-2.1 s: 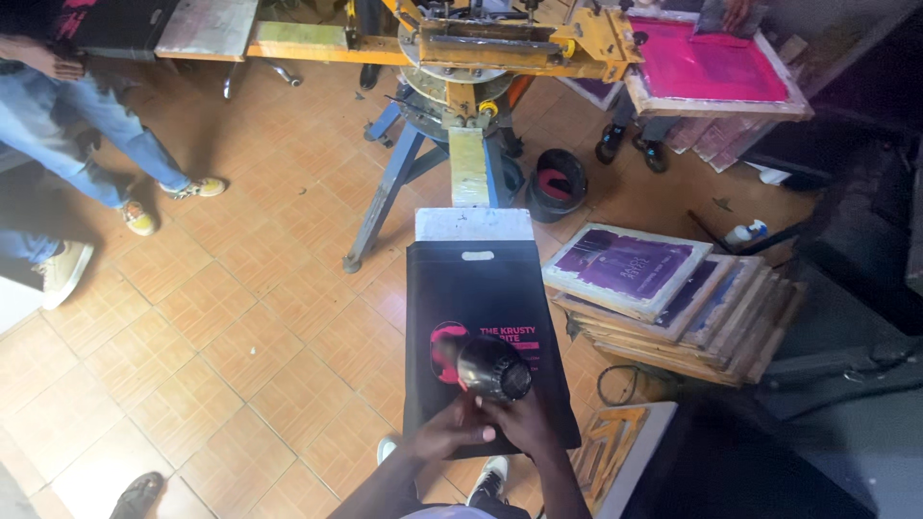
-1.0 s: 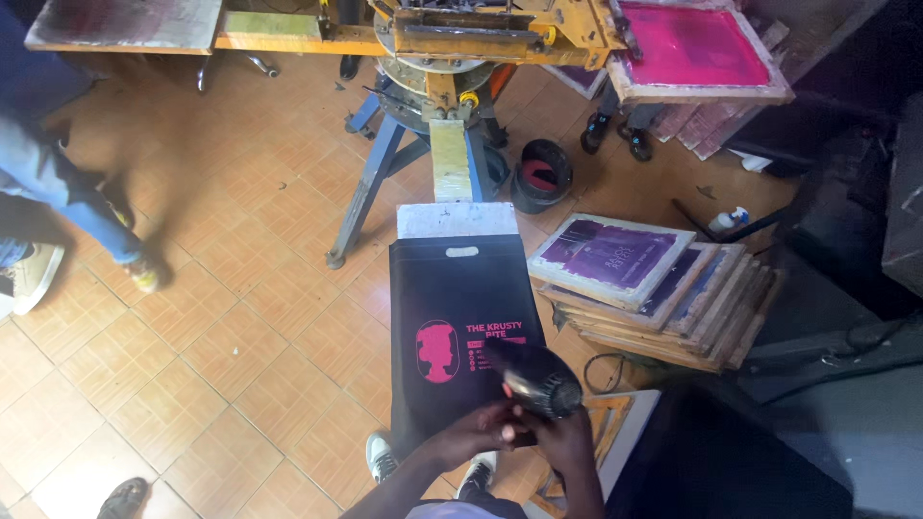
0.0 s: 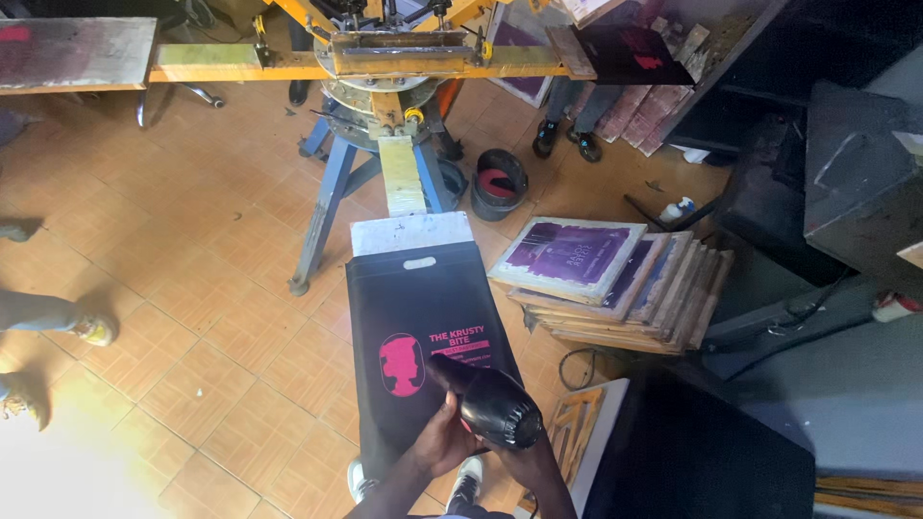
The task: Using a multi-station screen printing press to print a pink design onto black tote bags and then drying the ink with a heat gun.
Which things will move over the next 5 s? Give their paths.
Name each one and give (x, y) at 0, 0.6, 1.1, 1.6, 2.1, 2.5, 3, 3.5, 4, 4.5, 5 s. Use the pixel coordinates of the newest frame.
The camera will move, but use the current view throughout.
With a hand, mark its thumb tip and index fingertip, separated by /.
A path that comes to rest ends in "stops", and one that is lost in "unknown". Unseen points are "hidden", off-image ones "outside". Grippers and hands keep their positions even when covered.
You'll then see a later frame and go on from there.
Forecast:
black hair dryer: (490, 402) (446, 411) (521, 393) (547, 385) (556, 371) (524, 350) (495, 355) (483, 364) (537, 364) (502, 379) (541, 389)
left hand: (452, 396)/(485, 397) (395, 389)/(450, 375) (488, 382)/(494, 404) (512, 374)/(518, 401) (534, 388)/(543, 391) (509, 375)/(516, 378) (482, 379)/(497, 375) (472, 390)/(489, 390) (522, 390)/(531, 392) (496, 421)/(511, 407) (532, 436)/(550, 419)
right hand: (479, 432)/(497, 396) (454, 420)/(452, 393) (470, 471)/(473, 447) unknown

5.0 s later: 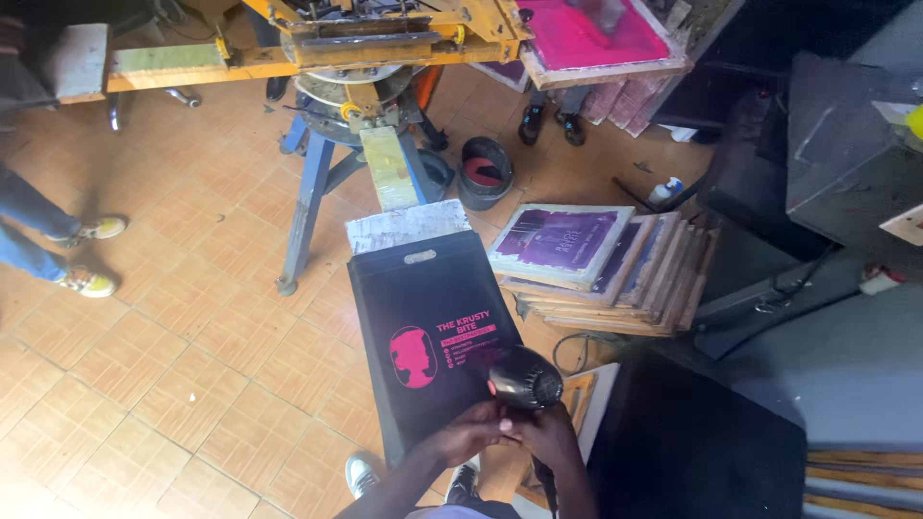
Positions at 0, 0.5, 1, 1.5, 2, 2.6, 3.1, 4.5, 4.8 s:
black hair dryer: (522, 379) (427, 357) (447, 389) (432, 352) (432, 374) (446, 390) (399, 364) (458, 392) (485, 391)
left hand: (512, 427)/(531, 409) (426, 412)/(440, 384) (433, 466)/(468, 434) (441, 425)/(461, 402) (430, 459)/(445, 403) (448, 465)/(469, 439) (401, 428)/(421, 403) (404, 400)/(373, 362) (404, 409)/(395, 381)
right hand: (508, 425)/(509, 414) (428, 392)/(427, 381) (458, 423)/(456, 426) (435, 385)/(433, 377) (435, 411)/(439, 422) (452, 418)/(451, 404) (412, 398)/(405, 390) (465, 414)/(487, 386) (474, 423)/(489, 399)

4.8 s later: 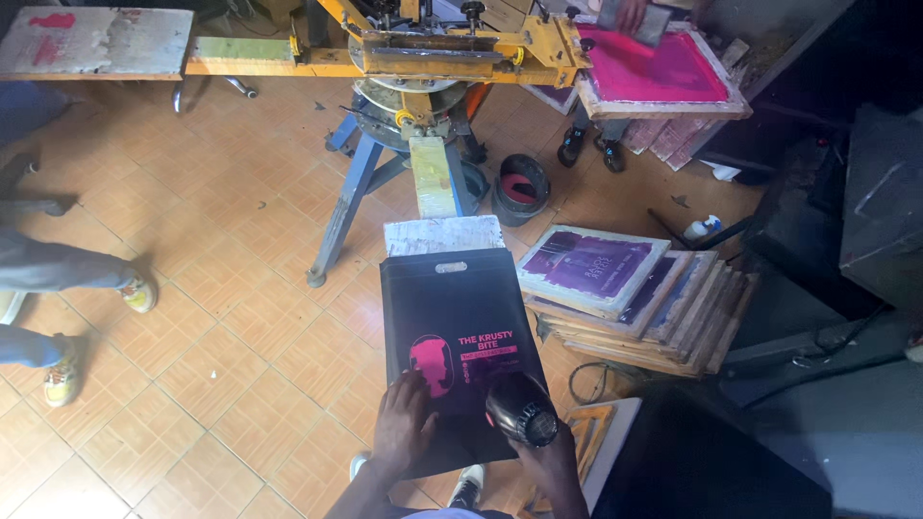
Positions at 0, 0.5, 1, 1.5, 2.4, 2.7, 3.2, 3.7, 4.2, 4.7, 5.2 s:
black hair dryer: (519, 408) (542, 369) (521, 406) (491, 413) (481, 403) (490, 404) (523, 407) (567, 394) (517, 373) (547, 361) (499, 363)
left hand: (434, 415)/(429, 385) (437, 409)/(436, 389) (433, 398)/(434, 386) (426, 393)/(401, 360) (434, 367)/(460, 361) (448, 343)/(461, 352) (481, 334)/(501, 352) (540, 380)/(547, 388) (501, 401)/(512, 392) (515, 429)/(528, 390) (488, 418)/(501, 387)
right hand: (505, 439)/(522, 417) (522, 395)/(545, 386) (513, 433)/(535, 417) (515, 441)/(544, 407) (472, 434)/(481, 408) (468, 429)/(475, 419) (486, 435)/(505, 405) (522, 433)/(532, 415) (504, 407)/(509, 394) (528, 390)/(538, 390) (495, 399)/(497, 389)

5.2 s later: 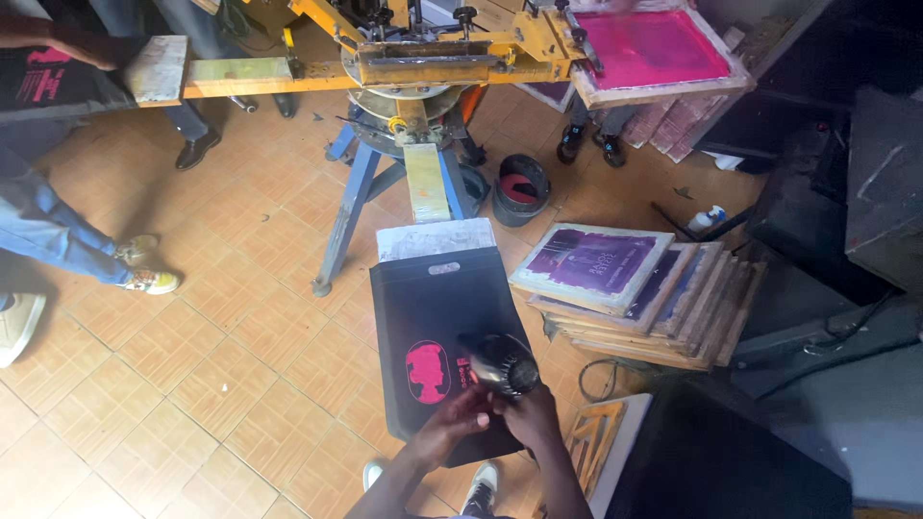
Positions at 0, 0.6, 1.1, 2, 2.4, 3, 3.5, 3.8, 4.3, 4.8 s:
black hair dryer: (500, 363) (519, 376) (502, 385) (502, 408) (550, 411) (445, 368) (457, 394) (463, 400) (436, 370) (480, 396)
left hand: (490, 419)/(502, 388) (514, 419)/(520, 398) (514, 430)/(522, 400) (490, 448)/(496, 436) (533, 468)/(544, 445) (457, 429)/(458, 404) (463, 464)/(475, 437) (456, 475)/(469, 437) (446, 453)/(442, 408) (476, 472)/(485, 433)
right hand: (498, 399)/(500, 389) (515, 412)/(523, 406) (507, 418)/(509, 402) (493, 443)/(489, 415) (533, 448)/(542, 446) (451, 401)/(444, 389) (461, 426)/(462, 407) (471, 433)/(472, 423) (437, 399)/(437, 380) (490, 429)/(495, 422)

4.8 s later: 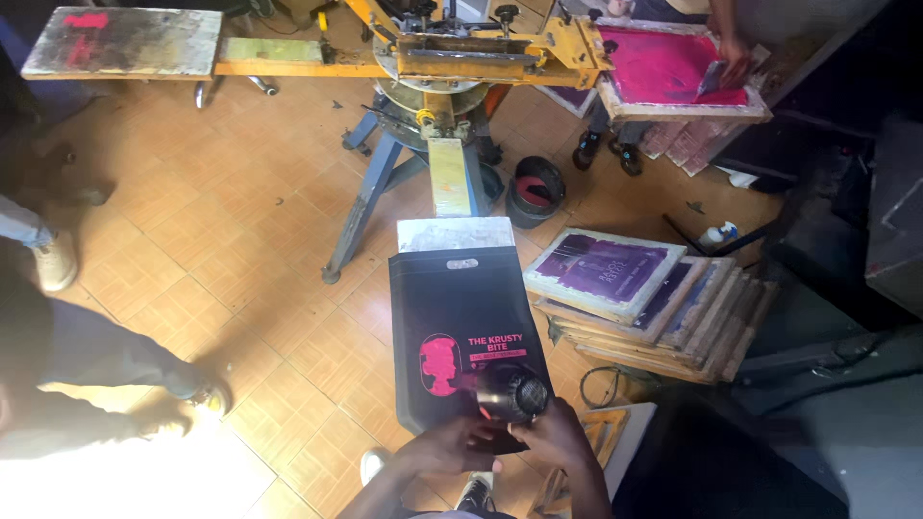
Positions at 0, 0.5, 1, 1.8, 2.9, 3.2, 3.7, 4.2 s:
black hair dryer: (506, 392) (457, 359) (487, 384) (480, 382) (537, 386) (509, 379) (533, 380) (522, 376)
left hand: (502, 467)/(508, 430) (473, 447)/(469, 399) (480, 436)/(488, 413) (452, 426)/(471, 411) (481, 414)/(460, 358) (454, 384)/(421, 338) (416, 366)/(385, 349) (422, 331)/(395, 329)
right hand: (513, 426)/(518, 419) (460, 389)/(460, 372) (492, 414)/(495, 373) (476, 417)/(485, 388) (518, 417)/(518, 400) (491, 411)/(515, 366) (515, 407)/(537, 391) (495, 397)/(518, 371)

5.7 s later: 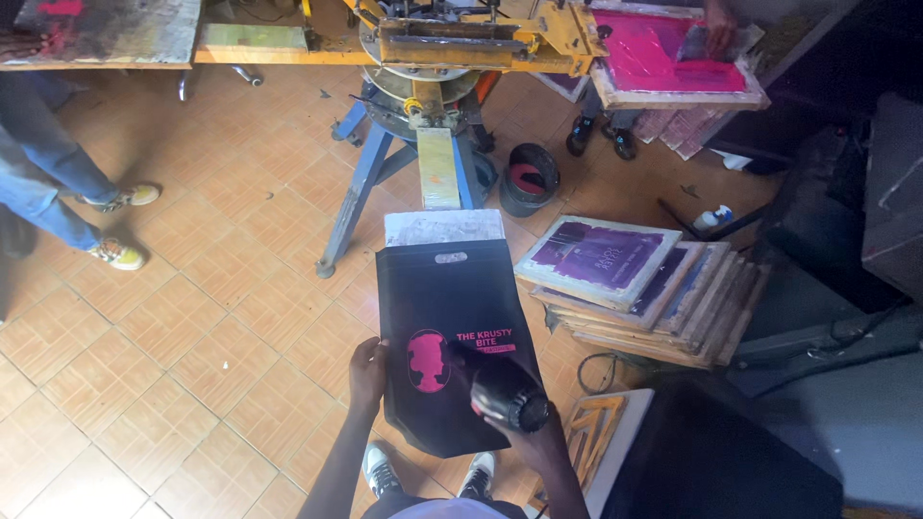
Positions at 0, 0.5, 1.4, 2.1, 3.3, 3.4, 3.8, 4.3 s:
black hair dryer: (500, 388) (518, 381) (518, 413) (445, 435) (493, 401) (492, 404) (517, 408) (574, 407)
black tote bag with pink print: (456, 346) (465, 345) (453, 350) (218, 338) stops
left hand: (384, 342)/(380, 341) (391, 347)/(383, 343) (382, 355)/(389, 338) (366, 348)/(366, 331) (437, 378)/(449, 371) (442, 378)/(465, 366) (478, 334)/(481, 340) (533, 341)/(559, 356)
right hand: (487, 416)/(509, 384) (501, 407)/(520, 383) (496, 438)/(522, 419) (448, 461)/(484, 416) (466, 420)/(476, 408) (466, 419)/(477, 408) (483, 419)/(497, 409) (538, 416)/(550, 410)

